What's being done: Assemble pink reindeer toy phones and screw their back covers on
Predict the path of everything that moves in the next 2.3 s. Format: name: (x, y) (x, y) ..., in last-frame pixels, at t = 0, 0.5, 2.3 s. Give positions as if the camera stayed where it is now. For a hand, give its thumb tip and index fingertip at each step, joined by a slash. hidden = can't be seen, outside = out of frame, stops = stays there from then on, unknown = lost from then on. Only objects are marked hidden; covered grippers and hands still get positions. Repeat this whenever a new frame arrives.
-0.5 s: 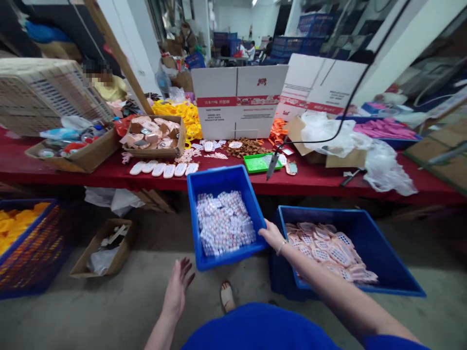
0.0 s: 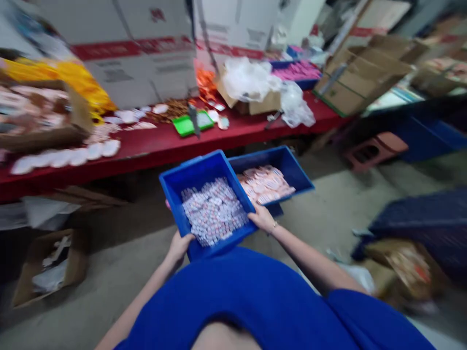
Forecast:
small blue plastic bin of white keypads: (208, 202) (356, 192) outside
left hand: (195, 237)/(192, 230) (303, 212)/(293, 204) outside
right hand: (251, 217)/(244, 211) (369, 223)/(363, 206) outside

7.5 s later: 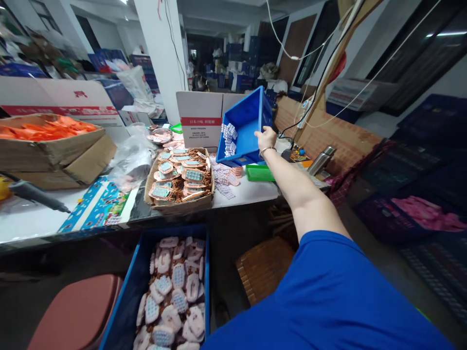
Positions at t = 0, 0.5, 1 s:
small blue plastic bin of white keypads: (244, 129) (220, 144) outside
right hand: (254, 133)/(258, 128) (266, 172)/(272, 163) outside

